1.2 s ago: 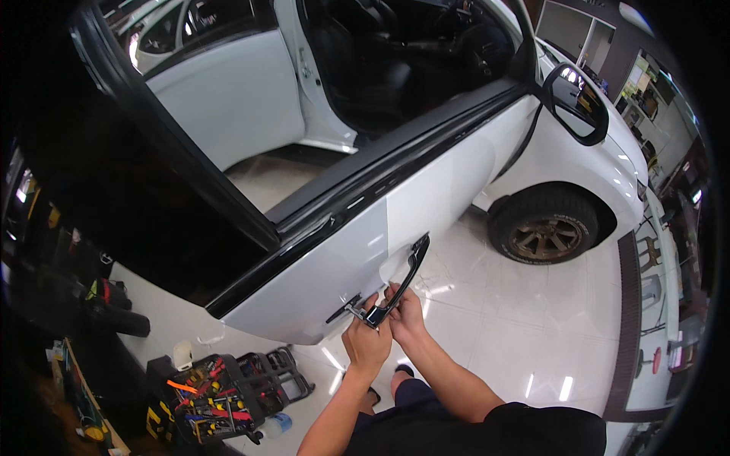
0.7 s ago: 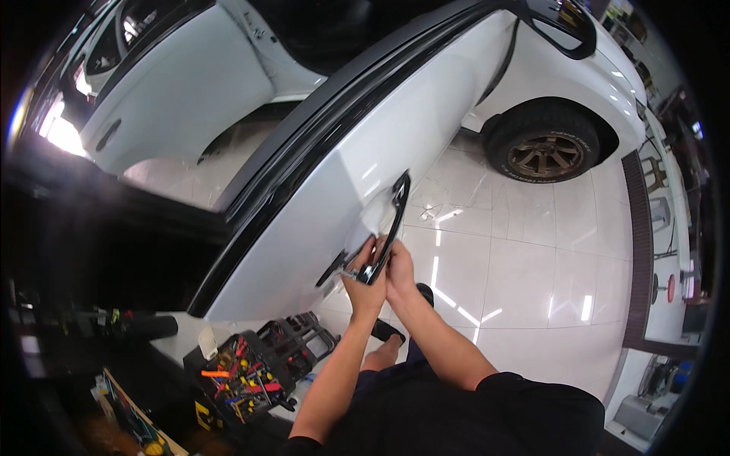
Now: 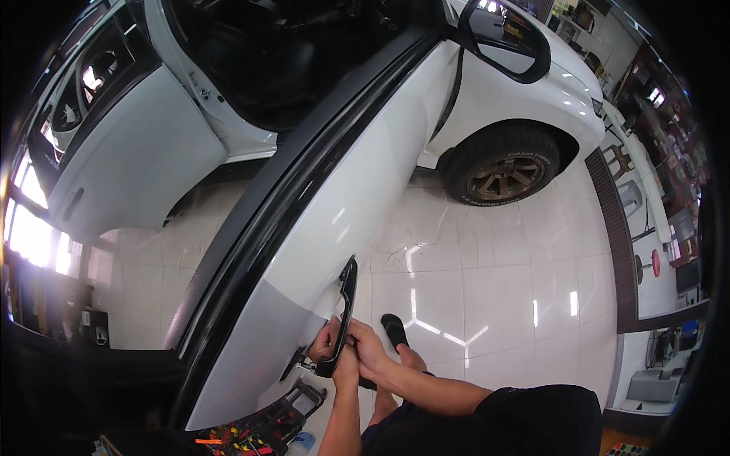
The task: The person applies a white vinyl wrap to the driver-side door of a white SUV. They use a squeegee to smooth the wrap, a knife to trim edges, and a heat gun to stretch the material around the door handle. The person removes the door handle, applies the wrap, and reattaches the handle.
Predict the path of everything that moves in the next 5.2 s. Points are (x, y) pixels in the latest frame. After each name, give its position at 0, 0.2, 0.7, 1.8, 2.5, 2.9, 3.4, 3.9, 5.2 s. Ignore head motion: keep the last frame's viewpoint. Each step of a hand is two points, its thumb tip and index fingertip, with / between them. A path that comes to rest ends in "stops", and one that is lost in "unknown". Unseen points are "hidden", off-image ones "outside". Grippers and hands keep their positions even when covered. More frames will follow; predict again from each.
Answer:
small piece of white vinyl film: (282, 207) (267, 178) (331, 305) (338, 314) (329, 308) (324, 318) (325, 317) (338, 330) (371, 320)
left hand: (335, 319)/(347, 326) (337, 319)/(350, 329) (338, 310)/(345, 322) (340, 315)/(346, 327) (326, 322)/(335, 333) (322, 325)/(326, 345) (322, 331)/(326, 337) (339, 334)/(343, 349) (370, 339)/(356, 349)
right hand: (344, 324)/(339, 327) (347, 326)/(342, 331) (345, 319)/(335, 321) (349, 304)/(343, 319) (331, 311)/(331, 318) (327, 304)/(331, 327) (328, 309)/(326, 323) (341, 312)/(333, 326) (374, 302)/(360, 301)

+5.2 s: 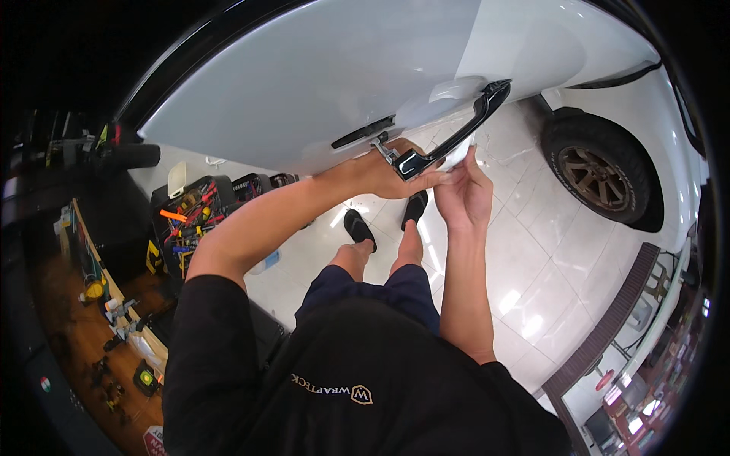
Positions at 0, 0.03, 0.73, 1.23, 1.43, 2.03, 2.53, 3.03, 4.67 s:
small piece of white vinyl film: (456, 156) (455, 152) (453, 120) (458, 129) (445, 106) (437, 107) (453, 111) hidden hidden
left hand: (443, 174)/(417, 174) (444, 175)/(414, 174) (460, 143)/(431, 149) (472, 107)/(454, 114) (461, 101)/(447, 118) (443, 109)/(438, 119) (457, 108)/(451, 114) (466, 107)/(461, 112) (215, 123)/(217, 125)
right hand: (472, 142)/(459, 129) (473, 142)/(459, 130) (470, 102)/(457, 95) (463, 121)/(440, 115) (466, 122)/(440, 115) unknown

